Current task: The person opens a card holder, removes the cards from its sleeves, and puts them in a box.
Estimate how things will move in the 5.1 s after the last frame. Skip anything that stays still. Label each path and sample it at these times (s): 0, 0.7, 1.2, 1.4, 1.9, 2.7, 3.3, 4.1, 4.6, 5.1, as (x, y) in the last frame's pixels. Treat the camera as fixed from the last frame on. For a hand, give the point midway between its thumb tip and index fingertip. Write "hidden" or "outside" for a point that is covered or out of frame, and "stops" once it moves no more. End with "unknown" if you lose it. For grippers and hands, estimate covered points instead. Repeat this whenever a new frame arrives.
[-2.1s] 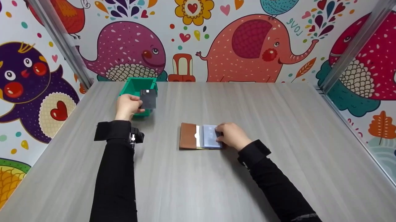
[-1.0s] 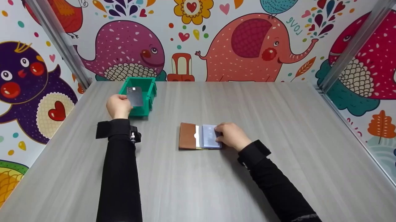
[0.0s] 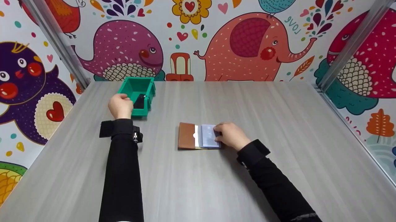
left hand: (126, 101) (128, 101) (138, 99) (142, 100) (156, 108) (180, 123) (183, 135) (183, 142) stops

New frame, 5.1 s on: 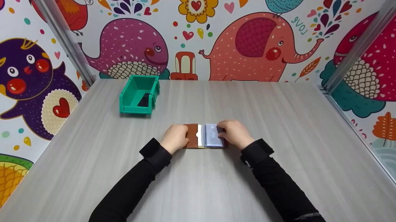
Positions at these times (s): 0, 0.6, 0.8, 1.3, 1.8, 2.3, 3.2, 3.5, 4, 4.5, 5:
left hand: (186, 141) (186, 141) (186, 141) (186, 141) (186, 141) (186, 141) (201, 143) (199, 143) (198, 144) (196, 144) (195, 144)
right hand: (218, 135) (218, 134) (217, 136) (215, 138) (213, 141) (209, 141) (209, 141) (209, 141) (209, 142) (209, 141) (211, 134)

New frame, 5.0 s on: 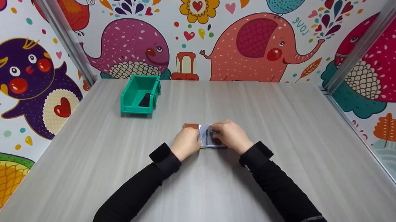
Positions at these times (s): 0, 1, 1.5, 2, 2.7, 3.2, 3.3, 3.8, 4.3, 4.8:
left hand: (196, 144) (191, 138) (187, 141) (186, 141) (186, 141) (186, 141) (186, 141) (186, 140) (185, 138) (198, 135)
right hand: (212, 135) (216, 135) (218, 136) (218, 137) stops

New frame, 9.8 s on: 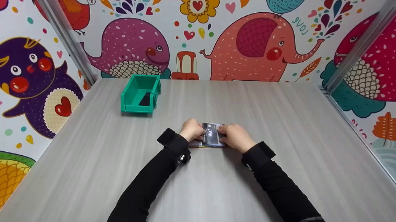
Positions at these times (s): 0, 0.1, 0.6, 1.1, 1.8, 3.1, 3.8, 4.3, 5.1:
black VIP card: (210, 133) (209, 133) (200, 132) (191, 128) (168, 119) (137, 97) (138, 95) (143, 99) (143, 99)
left hand: (202, 135) (201, 134) (192, 132) (184, 129) (161, 120) (126, 97) (128, 96) stops

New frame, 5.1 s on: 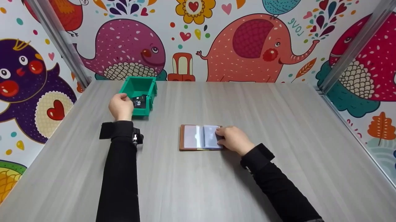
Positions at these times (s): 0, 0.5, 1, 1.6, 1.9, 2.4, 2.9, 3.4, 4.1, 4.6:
left hand: (126, 99) (136, 97) (150, 102) (173, 116) (179, 124) (182, 137) (182, 141) stops

